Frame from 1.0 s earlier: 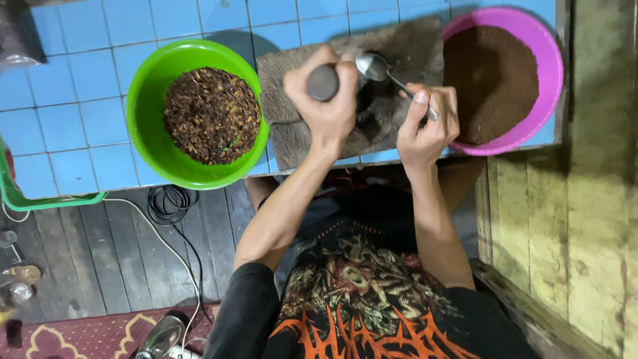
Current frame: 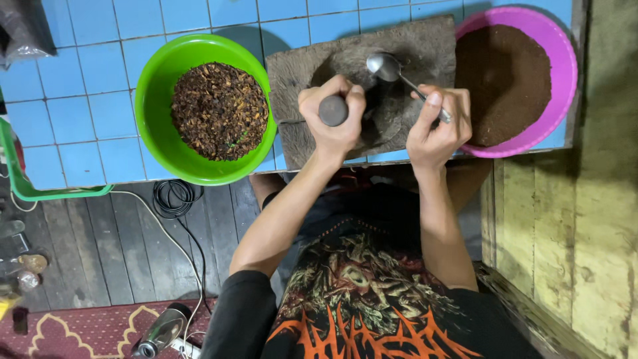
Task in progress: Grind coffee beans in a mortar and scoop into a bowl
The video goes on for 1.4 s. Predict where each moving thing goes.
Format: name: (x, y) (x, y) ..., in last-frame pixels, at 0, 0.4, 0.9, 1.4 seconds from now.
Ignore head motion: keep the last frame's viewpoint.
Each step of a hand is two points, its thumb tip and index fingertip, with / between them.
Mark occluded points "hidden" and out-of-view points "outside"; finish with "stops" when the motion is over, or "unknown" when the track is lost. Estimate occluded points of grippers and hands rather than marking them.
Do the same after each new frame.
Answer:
dark wooden pestle: (334, 111) (318, 104) (355, 114) (313, 131)
left hand: (359, 86)/(348, 112) (342, 81)/(335, 111) (381, 96)/(369, 120) (338, 105)/(328, 131)

